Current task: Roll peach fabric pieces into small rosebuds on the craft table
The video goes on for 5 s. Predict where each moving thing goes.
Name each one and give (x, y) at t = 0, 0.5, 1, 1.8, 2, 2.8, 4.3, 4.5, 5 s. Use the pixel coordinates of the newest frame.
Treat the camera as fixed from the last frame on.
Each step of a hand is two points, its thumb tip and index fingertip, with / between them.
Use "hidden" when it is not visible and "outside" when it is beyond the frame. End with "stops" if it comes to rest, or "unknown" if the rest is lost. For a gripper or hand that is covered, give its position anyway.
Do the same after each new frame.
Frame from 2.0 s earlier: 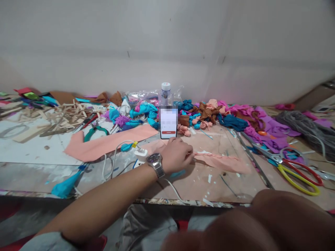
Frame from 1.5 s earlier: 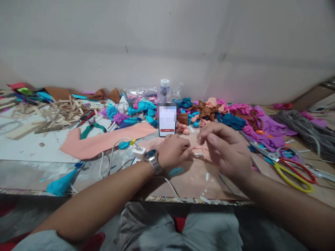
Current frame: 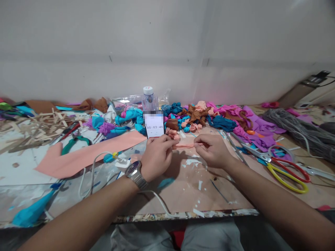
peach fabric strip: (184, 146) (185, 145) (186, 154) (188, 150) (188, 148) (185, 154) stops
left hand: (170, 148)/(181, 143) (173, 150)/(178, 143) (177, 159)/(181, 149) (179, 157)/(176, 157) (177, 155)/(172, 157) (182, 155)/(182, 159) (182, 157)/(178, 164) stops
right hand: (196, 145)/(195, 148) (197, 144)/(196, 146) (195, 151)/(194, 154) (200, 145)/(200, 148) (202, 142)/(202, 145) (190, 154)/(190, 156) (185, 157)/(185, 158) stops

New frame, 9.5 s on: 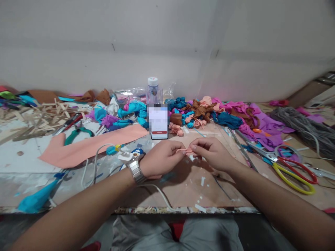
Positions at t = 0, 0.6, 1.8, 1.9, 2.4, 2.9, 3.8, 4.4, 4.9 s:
peach fabric strip: (188, 151) (187, 150) (186, 151) (186, 150) (187, 149) (187, 152) (187, 149) (188, 143) (187, 141)
left hand: (186, 151)/(182, 160) (182, 149)/(182, 156) (180, 151)/(178, 156) (180, 151)/(177, 155) (184, 151)/(182, 154) (183, 153)/(182, 154) (182, 147)/(184, 151) (174, 148)/(182, 139) (169, 141)/(181, 130)
right hand: (191, 147)/(189, 152) (194, 149)/(191, 152) (193, 154)/(188, 152) (192, 154)/(187, 152) (188, 156)/(183, 150) (189, 152)/(188, 155) (193, 148)/(193, 152) (199, 142)/(199, 146) (199, 143)/(199, 148)

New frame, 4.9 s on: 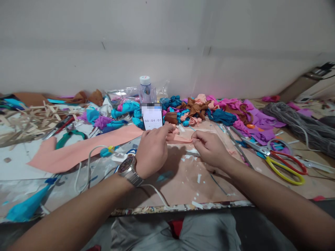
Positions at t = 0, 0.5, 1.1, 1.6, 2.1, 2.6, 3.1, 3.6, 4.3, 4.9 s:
peach fabric strip: (182, 139) (182, 149) (181, 148) (181, 149) stops
left hand: (164, 141)/(176, 129) (177, 150)/(178, 151) (176, 148)/(172, 155) (177, 148)/(175, 154) (177, 147)/(177, 152) (180, 149)/(179, 153) (180, 149)/(178, 156) (179, 149)/(179, 157) (180, 146)/(179, 156) (183, 150)/(180, 155)
right hand: (194, 141)/(195, 146) (184, 152)/(183, 153) (187, 147)/(185, 152) (186, 150)/(185, 154) stops

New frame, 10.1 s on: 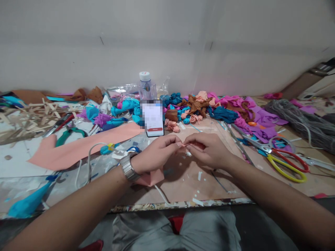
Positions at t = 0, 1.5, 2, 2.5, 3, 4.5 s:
peach fabric strip: (183, 146) (185, 141) (186, 142) (184, 145) (182, 145) (187, 162)
left hand: (183, 144)/(181, 152) (184, 148)/(182, 146) (181, 146)/(180, 147) (177, 149)/(174, 153) (182, 136)/(177, 144) (187, 147)/(176, 155)
right hand: (189, 147)/(184, 146) (192, 133)/(204, 145) (194, 135)/(205, 148) (192, 144)/(189, 143) (195, 141)/(200, 144) (195, 142)/(191, 146)

